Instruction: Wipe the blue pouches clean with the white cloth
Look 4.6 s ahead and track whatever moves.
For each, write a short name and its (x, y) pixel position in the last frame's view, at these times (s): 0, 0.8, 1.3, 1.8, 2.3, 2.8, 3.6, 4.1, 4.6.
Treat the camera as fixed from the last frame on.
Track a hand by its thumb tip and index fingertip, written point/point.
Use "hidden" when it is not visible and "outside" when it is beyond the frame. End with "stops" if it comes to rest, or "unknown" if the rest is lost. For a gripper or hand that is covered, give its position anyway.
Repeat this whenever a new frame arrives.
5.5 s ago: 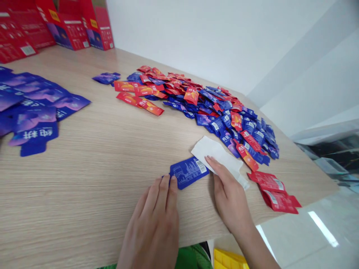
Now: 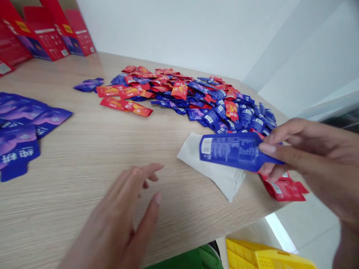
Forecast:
white cloth: (212, 169) (212, 169) (209, 155) (168, 170) (211, 160) (197, 161) (170, 171) (175, 169) (186, 166)
blue pouch: (238, 151) (161, 190) (164, 194) (164, 192) (177, 176) (173, 176) (161, 180) (154, 183) (169, 181)
left hand: (162, 196)/(164, 166) (146, 178)/(148, 170) (134, 204)/(151, 181) (149, 212)/(162, 186) (168, 212)/(165, 188) (165, 212)/(165, 189) (156, 218)/(164, 192) stops
right hand: (249, 150)/(255, 150) (176, 168)/(173, 166) (203, 170)/(199, 156) (184, 188)/(166, 166) (202, 175)/(195, 156) (205, 178)/(195, 161) (181, 188)/(162, 166) (184, 188)/(166, 163) (191, 188)/(172, 161)

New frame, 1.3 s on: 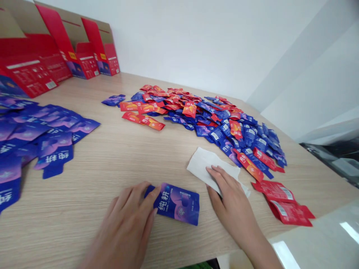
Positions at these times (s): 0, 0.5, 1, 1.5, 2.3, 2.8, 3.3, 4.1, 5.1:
white cloth: (216, 170) (181, 181) (218, 175) (204, 175) (180, 182) (186, 181) (195, 179) (219, 172) (219, 170)
blue pouch: (174, 204) (173, 203) (186, 188) (181, 188) (170, 191) (163, 193) (177, 193) (185, 184) (185, 184)
left hand: (148, 211)/(163, 190) (158, 222)/(171, 197) (176, 223)/(174, 198) (173, 223)/(173, 200) (163, 229)/(173, 203) (165, 229)/(174, 203) (165, 228)/(173, 203) (163, 229)/(173, 198) (164, 231)/(173, 198)
right hand: (210, 184)/(206, 171) (193, 200)/(178, 177) (209, 189)/(203, 170) (211, 193)/(202, 175) (189, 200)/(173, 177) (192, 200)/(178, 174) (198, 201)/(183, 173) (213, 192)/(198, 166) (204, 183)/(198, 166)

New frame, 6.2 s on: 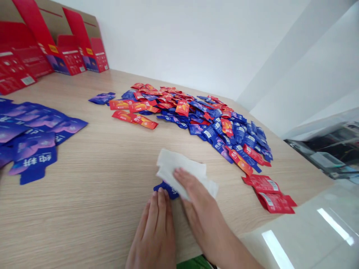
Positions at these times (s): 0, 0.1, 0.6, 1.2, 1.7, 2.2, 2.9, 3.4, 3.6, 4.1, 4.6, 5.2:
white cloth: (185, 174) (174, 180) (197, 169) (198, 169) (173, 179) (170, 182) (210, 167) (214, 164) (216, 166) (198, 167) (208, 170) (208, 169)
blue pouch: (169, 190) (170, 189) (173, 186) (175, 185) hidden hidden (179, 181) (185, 171) (179, 173) (177, 182) stops
left hand: (160, 233)/(168, 201) (160, 234)/(168, 202) (162, 238)/(168, 198) (164, 237)/(168, 200) (164, 235)/(169, 201) (164, 235)/(169, 200) (161, 224)/(167, 193) (167, 182)/(170, 175) (165, 175)/(168, 179) (163, 229)/(164, 197) stops
right hand: (186, 194)/(175, 174) (181, 199)/(166, 180) (192, 188)/(182, 169) (192, 188)/(181, 168) (183, 198)/(168, 179) (181, 198)/(164, 182) (203, 180)/(196, 166) (219, 170)/(212, 164) (221, 169)/(214, 164) (203, 184)/(195, 168) (204, 188)/(197, 172) (204, 187)/(196, 169)

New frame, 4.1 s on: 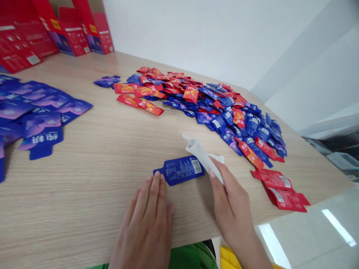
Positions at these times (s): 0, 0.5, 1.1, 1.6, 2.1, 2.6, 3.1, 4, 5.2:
white cloth: (204, 155) (216, 160) (216, 160) (196, 161) (184, 164) (178, 167) (175, 167) (175, 164) (219, 155)
blue pouch: (181, 170) (179, 170) (179, 169) (173, 173) hidden hidden hidden hidden (180, 168)
right hand: (209, 174)/(201, 156) (208, 178)/(202, 162) (208, 177)/(201, 159) (197, 182)/(184, 161) (192, 186)/(173, 163) (189, 189)/(169, 166) (189, 186)/(171, 165) (188, 184)/(170, 164) (210, 172)/(202, 154)

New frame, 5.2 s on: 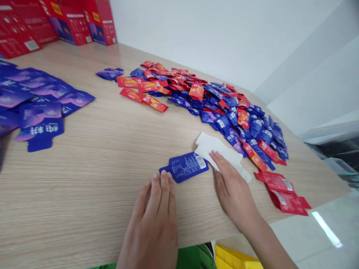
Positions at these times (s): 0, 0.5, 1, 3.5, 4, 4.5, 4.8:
white cloth: (222, 155) (221, 154) (227, 158) (223, 165) stops
blue pouch: (185, 167) (185, 166) (186, 167) (16, 110) stops
blue pouch: (236, 141) (236, 141) (236, 141) (234, 139) (234, 136) (231, 128) (177, 171)
right hand: (215, 172)/(206, 153) (214, 170)/(206, 152) (219, 171)/(213, 154) (234, 141)/(236, 136) (235, 143)/(232, 137) (235, 135)/(231, 128) (190, 187)/(171, 173)

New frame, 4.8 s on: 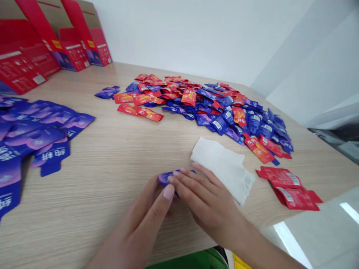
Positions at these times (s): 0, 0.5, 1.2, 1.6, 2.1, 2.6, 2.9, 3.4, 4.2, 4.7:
white cloth: (223, 167) (221, 161) (199, 161) (202, 166) (209, 168) (187, 175) (189, 174) (210, 171) (224, 167) (232, 167)
blue pouch: (175, 179) (169, 184) (191, 186) (190, 188) (188, 182) (188, 183) (189, 184) (189, 185) (194, 179) (196, 177)
left hand: (173, 186)/(173, 180) (160, 183)/(148, 168) (169, 213)/(178, 189) (177, 221)/(178, 193) (180, 217)/(180, 191) (180, 223)/(181, 198) (182, 223)/(181, 197) (182, 223)/(182, 194) stops
right hand: (187, 194)/(168, 182) (206, 179)/(207, 161) (215, 183)/(204, 163) (211, 189)/(195, 169) (211, 190)/(195, 170) (195, 200)/(175, 179) (192, 199)/(171, 179) (202, 190)/(190, 171) (212, 181)/(204, 163) (217, 180)/(210, 163)

